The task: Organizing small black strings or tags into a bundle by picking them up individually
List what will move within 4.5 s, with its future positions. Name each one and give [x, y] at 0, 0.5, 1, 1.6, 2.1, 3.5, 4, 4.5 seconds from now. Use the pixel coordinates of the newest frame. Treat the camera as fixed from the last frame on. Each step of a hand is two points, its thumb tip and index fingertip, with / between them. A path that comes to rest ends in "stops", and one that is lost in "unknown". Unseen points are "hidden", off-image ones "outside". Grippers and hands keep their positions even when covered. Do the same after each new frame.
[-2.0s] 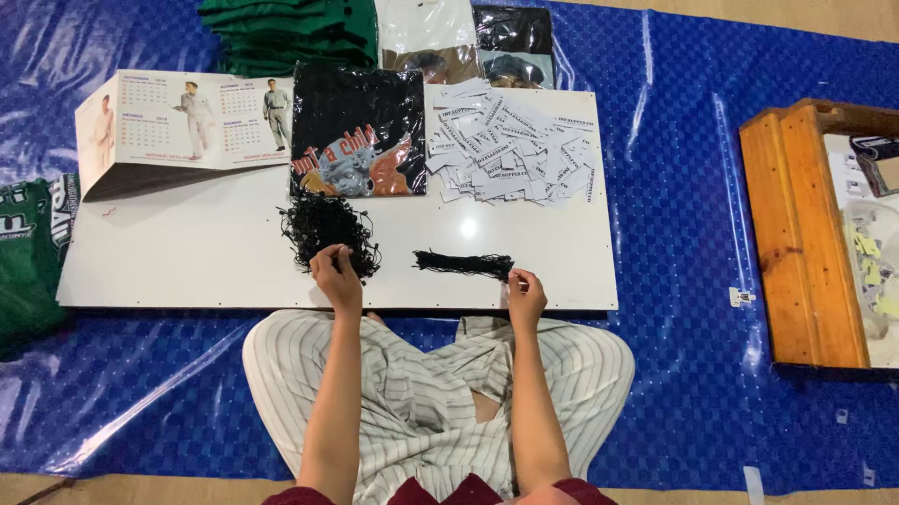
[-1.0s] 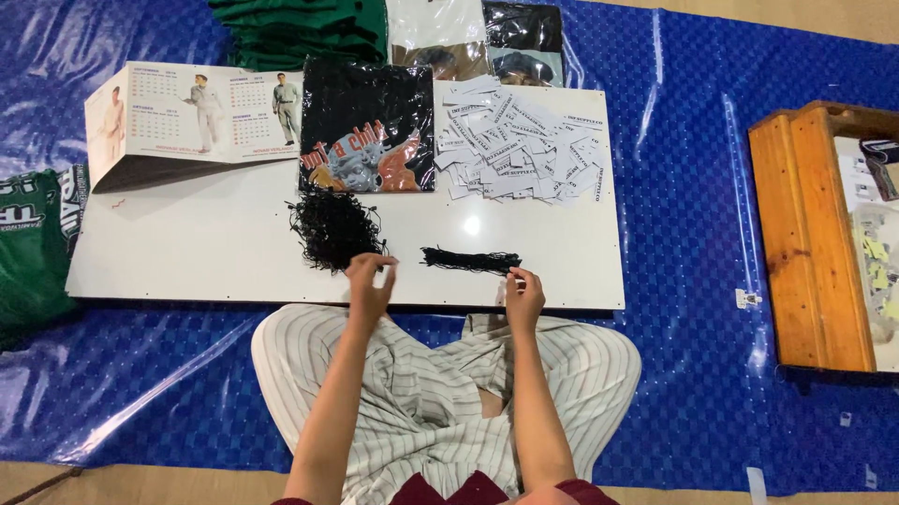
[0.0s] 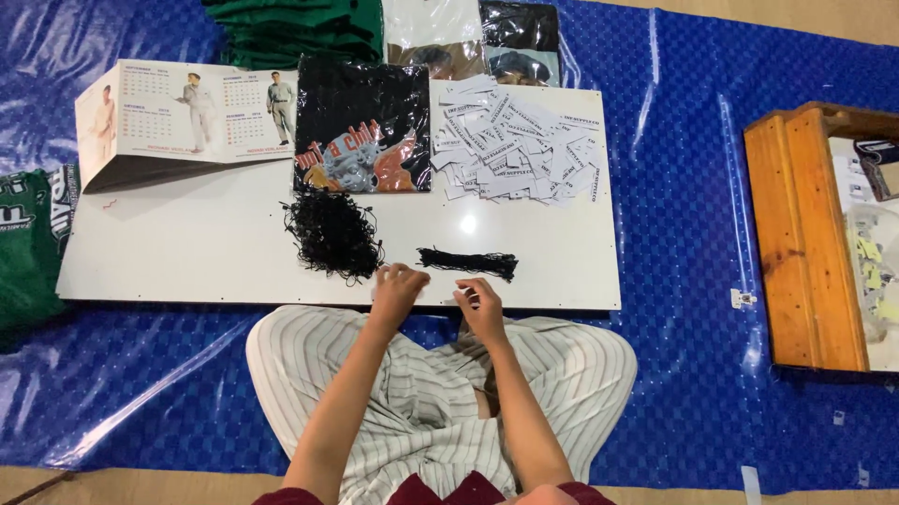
thin black string: [402, 274] [416, 286] [458, 280] [468, 262] [470, 262] hidden hidden hidden
thin black string: hidden hidden hidden hidden hidden [412, 284] [453, 286] [464, 274]
left hand: [428, 282]/[429, 278] [439, 300]/[442, 297] [424, 283]/[426, 277] [430, 264]/[423, 256] [426, 263]/[427, 259] [447, 303]/[442, 299] [433, 288]/[426, 290] [418, 275]/[414, 272]
right hand: [454, 289]/[455, 282] [442, 297]/[443, 291] [497, 279]/[496, 281] [514, 264]/[520, 264] [510, 265]/[515, 264] [446, 298]/[442, 289] [480, 286]/[481, 279] [510, 277]/[511, 273]

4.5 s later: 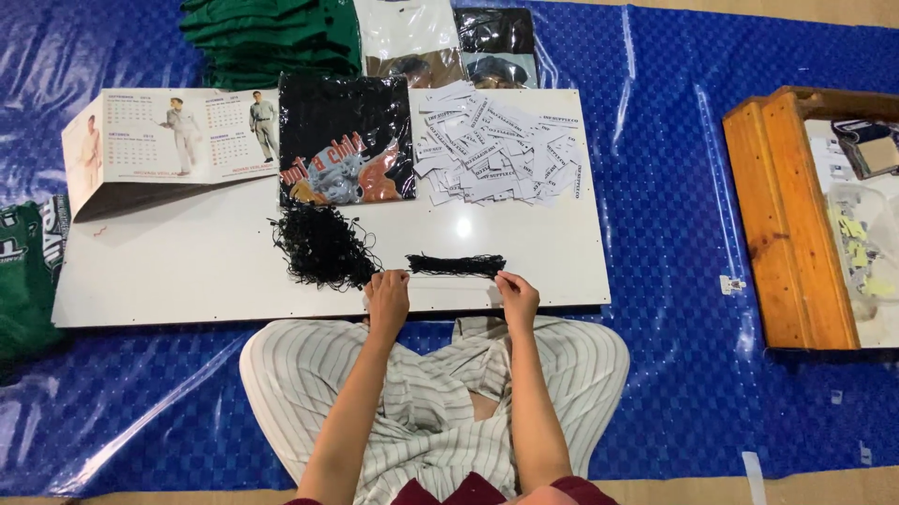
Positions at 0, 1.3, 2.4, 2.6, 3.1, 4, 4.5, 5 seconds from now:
thin black string: hidden hidden hidden [393, 281] [404, 289] [456, 270] [454, 265] hidden
left hand: [408, 280]/[403, 278] [388, 269]/[371, 259] [402, 275]/[402, 274] [425, 293]/[422, 290] [440, 304]/[441, 299] [414, 269]/[412, 265] [413, 264]/[411, 261] [423, 273]/[420, 267]
right hand: [497, 277]/[499, 273] [502, 274]/[510, 268] [492, 279]/[497, 273] [465, 286]/[469, 279] [449, 295]/[447, 295] [503, 269]/[505, 267] [497, 266]/[501, 264] [506, 274]/[510, 271]

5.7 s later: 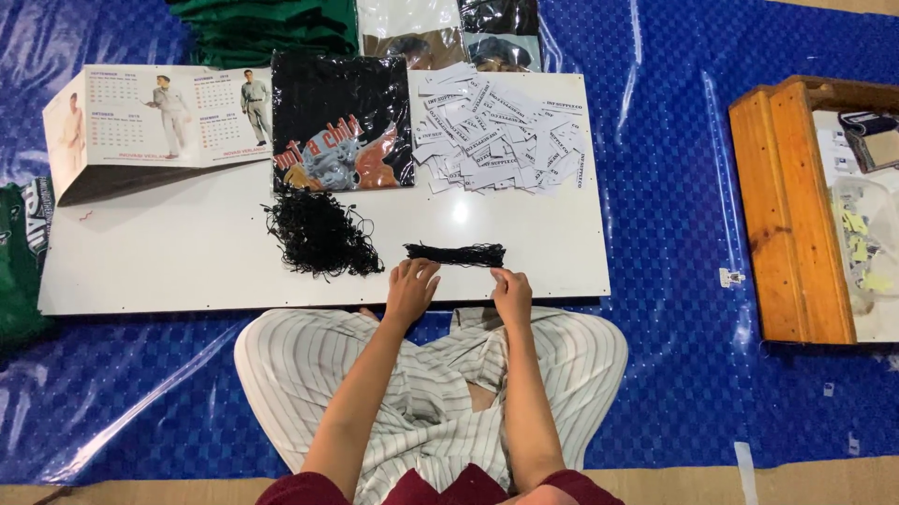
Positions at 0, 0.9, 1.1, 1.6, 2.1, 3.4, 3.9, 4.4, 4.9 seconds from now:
thin black string: hidden hidden [380, 271] [399, 278] [413, 284] [456, 272] [458, 265] hidden hidden
left hand: [439, 278]/[438, 267] [390, 275]/[384, 276] [413, 285]/[406, 284] [435, 299]/[436, 290] [430, 292]/[431, 287] [414, 273]/[411, 268] [417, 265]/[411, 261] [399, 265]/[389, 257] [350, 276]/[349, 269]
right hand: [503, 280]/[492, 272] [502, 283]/[496, 276] [487, 286]/[480, 277] [443, 294]/[441, 281] [441, 291]/[445, 294] [502, 275]/[506, 272] stops

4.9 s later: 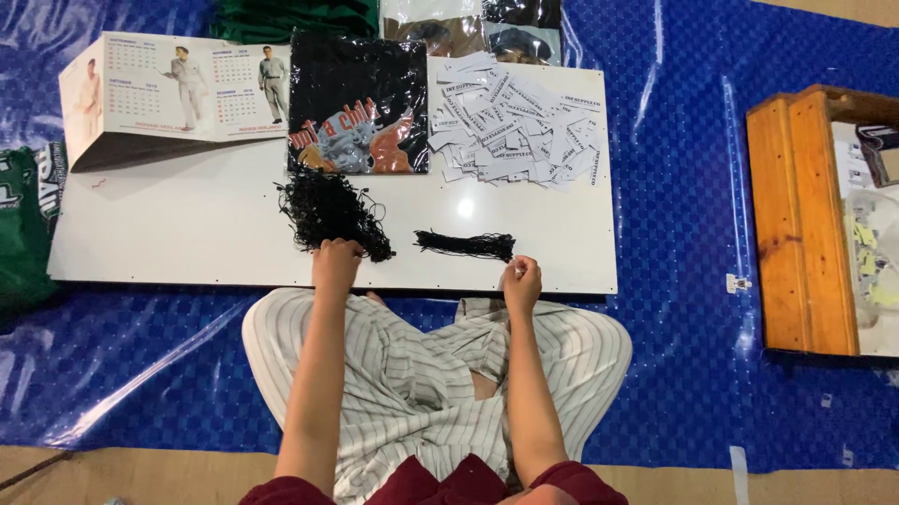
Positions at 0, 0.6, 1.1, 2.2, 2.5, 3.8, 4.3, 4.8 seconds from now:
thin black string: hidden [365, 242] [410, 276] [463, 253] [468, 248] hidden hidden hidden
thin black string: hidden hidden hidden hidden hidden hidden [378, 240] [404, 260]
left hand: [359, 260]/[358, 253] [374, 243]/[375, 242] [429, 282]/[432, 278] [414, 254]/[415, 251] [422, 247]/[425, 244] [388, 264]/[388, 254] [389, 241]/[387, 236] [435, 281]/[438, 276]
right hand: [512, 266]/[517, 260] [512, 269]/[517, 260] [432, 285]/[437, 273] [509, 264]/[512, 257] [513, 254]/[514, 251] [515, 253]/[520, 250] [517, 255]/[521, 250] [474, 274]/[473, 270]

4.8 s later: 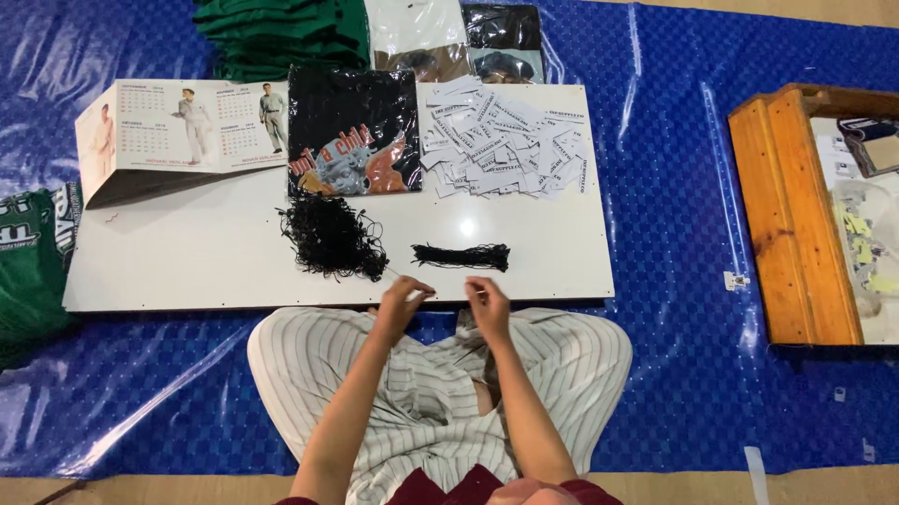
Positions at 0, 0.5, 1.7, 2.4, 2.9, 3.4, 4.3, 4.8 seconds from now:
thin black string: [399, 275] [404, 281] [463, 255] hidden hidden hidden hidden hidden
thin black string: hidden hidden hidden hidden hidden hidden [397, 279] [439, 291]
left hand: [431, 294]/[433, 289] [439, 299]/[438, 294] [423, 257]/[421, 254] [364, 249]/[355, 248] [369, 240]/[360, 243] [384, 254]/[375, 252] [424, 287]/[420, 286] [432, 294]/[428, 293]
right hand: [466, 285]/[466, 280] [442, 296]/[441, 292] [505, 259]/[505, 256] [514, 259]/[516, 253] [516, 262]/[516, 255] [517, 264]/[516, 259] [449, 295]/[450, 279] [461, 287]/[456, 285]

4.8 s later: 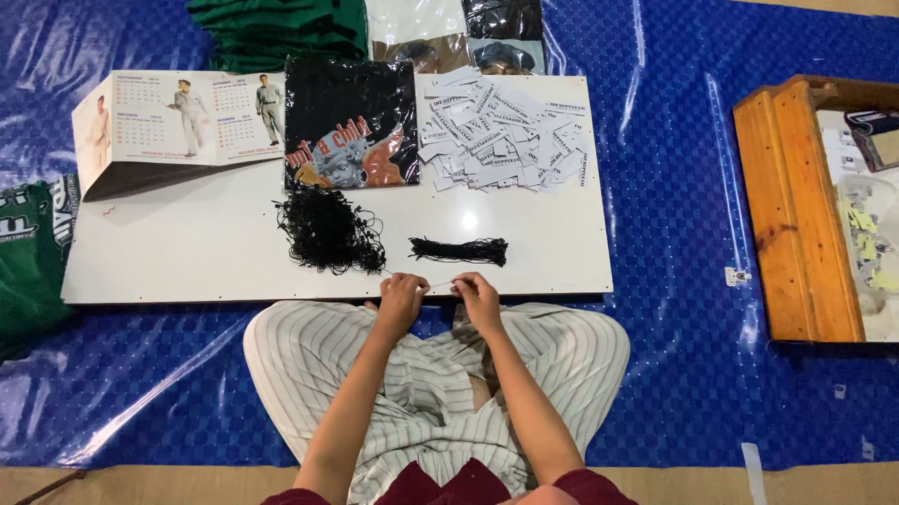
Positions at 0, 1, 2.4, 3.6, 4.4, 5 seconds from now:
thin black string: [437, 285] [460, 247] hidden hidden hidden hidden
thin black string: hidden hidden [354, 233] [423, 281] [462, 245] hidden
left hand: [429, 288]/[426, 286] [416, 248]/[414, 246] [358, 227]/[355, 226] [447, 285]/[444, 283] [420, 247]/[416, 244] [433, 252]/[427, 234]
right hand: [459, 280]/[454, 279] [507, 250]/[507, 247] [514, 250]/[514, 244] [455, 278]/[452, 278] [509, 247]/[510, 248] [499, 239]/[500, 233]

